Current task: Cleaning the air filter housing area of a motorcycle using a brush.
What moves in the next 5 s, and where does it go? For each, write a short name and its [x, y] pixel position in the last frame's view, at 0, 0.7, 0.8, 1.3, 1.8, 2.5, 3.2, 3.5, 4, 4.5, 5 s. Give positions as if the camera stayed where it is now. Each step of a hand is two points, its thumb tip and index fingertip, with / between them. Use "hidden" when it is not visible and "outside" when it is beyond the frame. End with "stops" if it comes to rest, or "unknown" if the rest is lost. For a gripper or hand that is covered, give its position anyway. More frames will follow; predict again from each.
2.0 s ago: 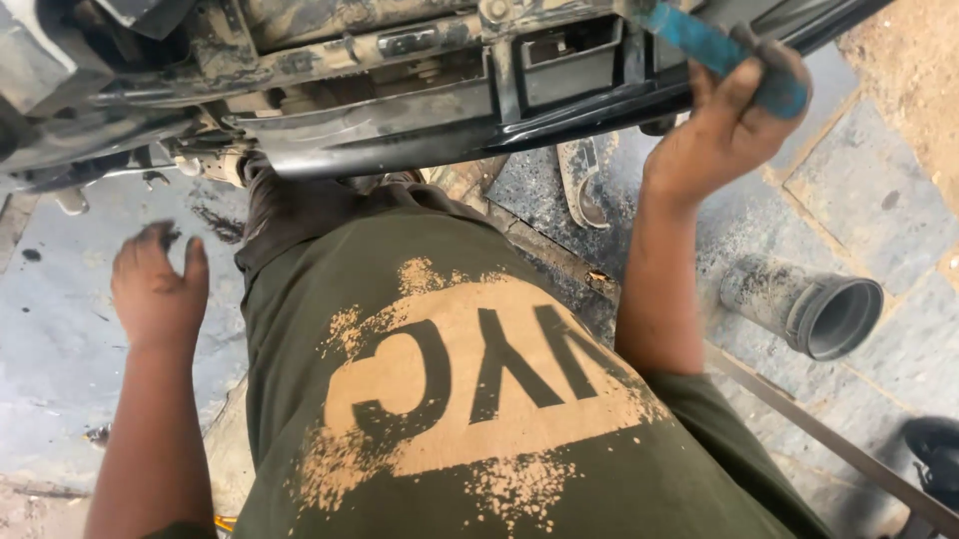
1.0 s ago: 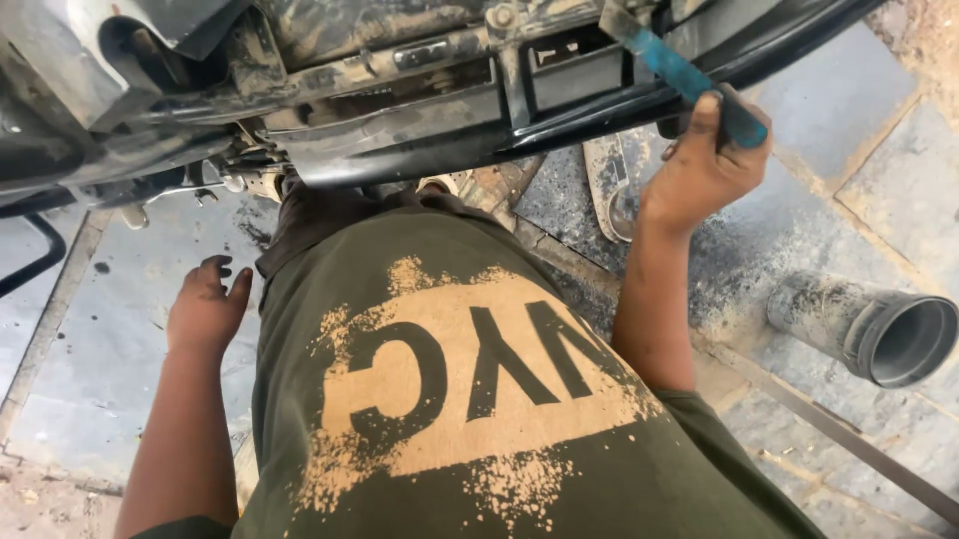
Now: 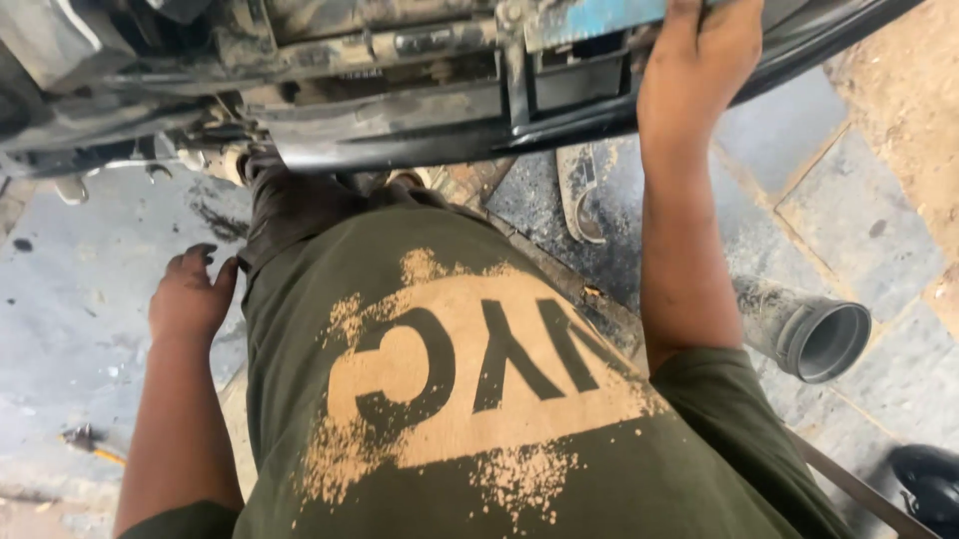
blue flat metal scraper blade: [629, 12] [694, 23] [707, 26] [701, 25] [672, 23] outside [650, 89] [548, 158] [538, 136] [538, 133] [845, 150]
left hand: [234, 263]/[211, 249] [148, 238]/[122, 226] [144, 231]/[119, 220] [163, 229]/[138, 218] [166, 213]/[139, 200] [160, 222]/[134, 209] [187, 236]/[163, 226] [193, 222]/[168, 211] [210, 235]/[182, 224] [221, 248]/[198, 240] [423, 165]/[412, 115]
right hand: outside [756, 6]/outside [772, 1]/outside outside outside outside [693, 97]/[685, 104] [571, 197]/[566, 181] [552, 209]/[531, 180] [566, 195]/[556, 168] [848, 200]/[868, 176]

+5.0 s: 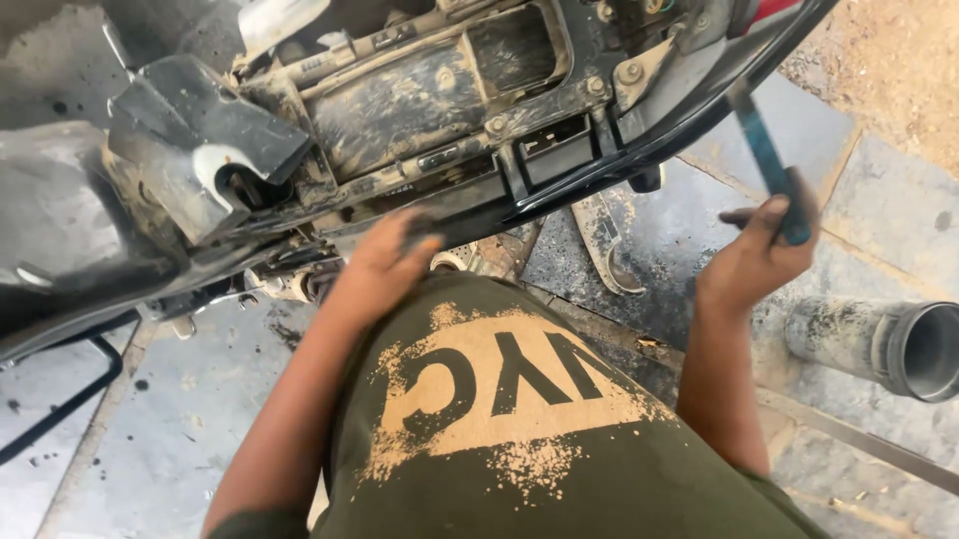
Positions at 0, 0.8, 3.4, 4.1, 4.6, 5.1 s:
blue flat metal scraper blade: [767, 157] [666, 106] [540, 33] [521, 35] [506, 37] [475, 218]
left hand: [434, 246]/[420, 211] [404, 246]/[398, 197] [297, 351]/[280, 346] [272, 399]/[233, 393] outside outside
right hand: [784, 194]/[796, 172] [686, 129]/[696, 110] [535, 82]/[535, 74] [554, 11]/outside [537, 95]/[522, 74] [480, 237]/[470, 217]

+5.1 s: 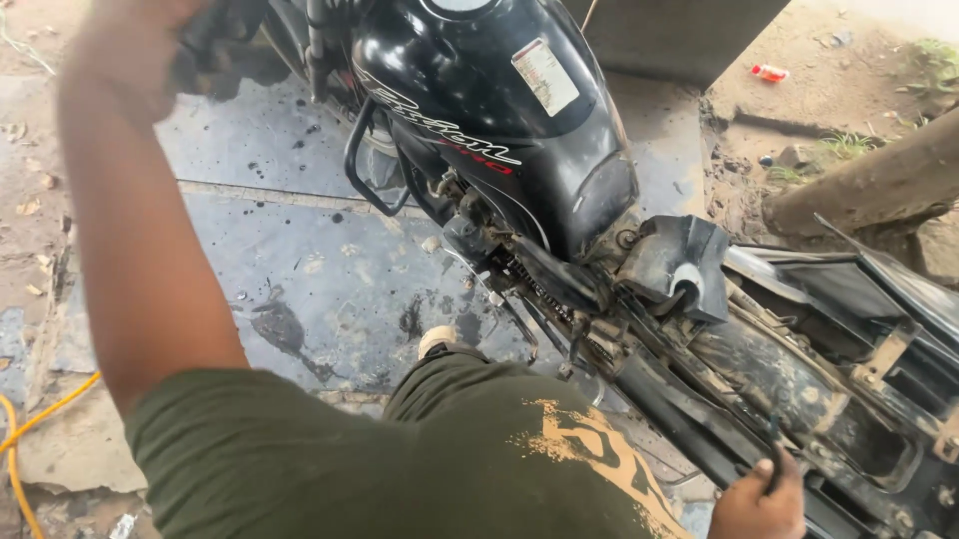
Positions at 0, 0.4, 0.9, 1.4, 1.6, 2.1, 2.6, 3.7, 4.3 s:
blue flat metal scraper blade: [776, 457] [665, 359] [599, 371] [526, 419] [481, 476] [314, 475] [190, 473] [149, 158] hidden
motorcycle handlebar with black grip: [202, 30] [418, 69] [434, 90] [412, 107] [326, 79] outside [343, 61] hidden hidden
left hand: outside [444, 102]/[394, 79] [456, 121]/[409, 92] [374, 75]/[430, 120] [285, 22]/[354, 87] outside outside/[327, 43] outside outside
right hand: [763, 467]/[772, 451] [661, 386]/[668, 371] [597, 391]/[612, 384] [519, 441]/[536, 431] [463, 500]/[482, 490] unknown

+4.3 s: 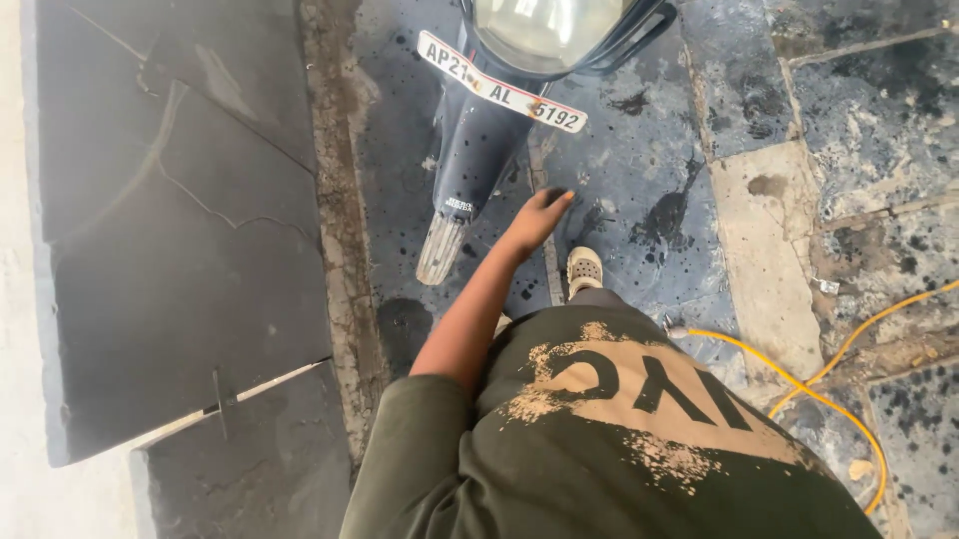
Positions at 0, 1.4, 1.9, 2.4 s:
right hand: [691, 328]/[701, 324] [687, 475]/[683, 474] [751, 417]/[745, 417] [801, 379]/[794, 373]

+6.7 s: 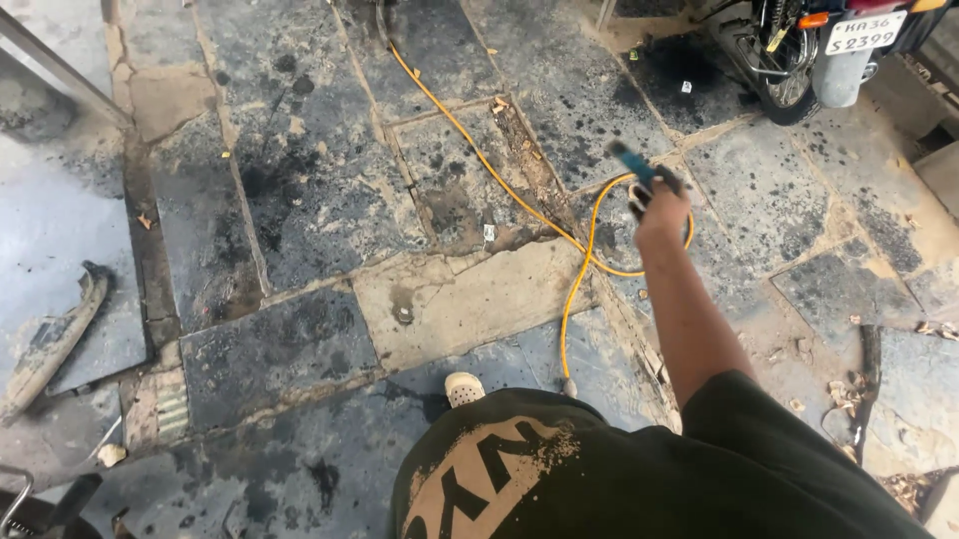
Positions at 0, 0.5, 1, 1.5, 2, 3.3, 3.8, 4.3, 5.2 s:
blue flat metal scraper blade: [637, 166] [514, 296] [521, 315] [161, 334] hidden hidden hidden hidden hidden
right hand: [656, 183]/[656, 173] [532, 287]/[528, 280] [528, 307]/[525, 302] [172, 310]/[178, 306] outside [420, 242]/[428, 234] [458, 214]/[465, 211] [520, 154]/[524, 156] outside

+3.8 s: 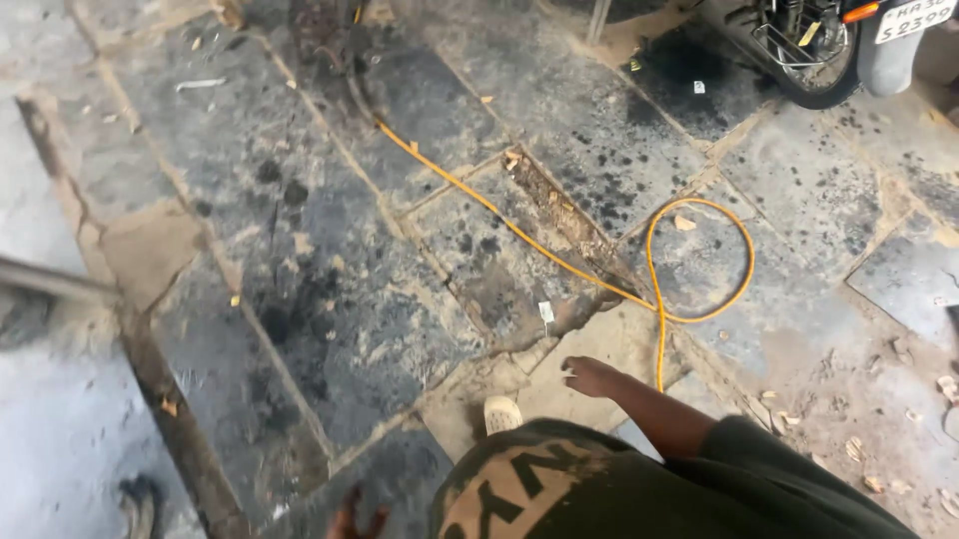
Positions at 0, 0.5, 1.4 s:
right hand: [563, 380]/[564, 368] [582, 256]/[585, 254] outside

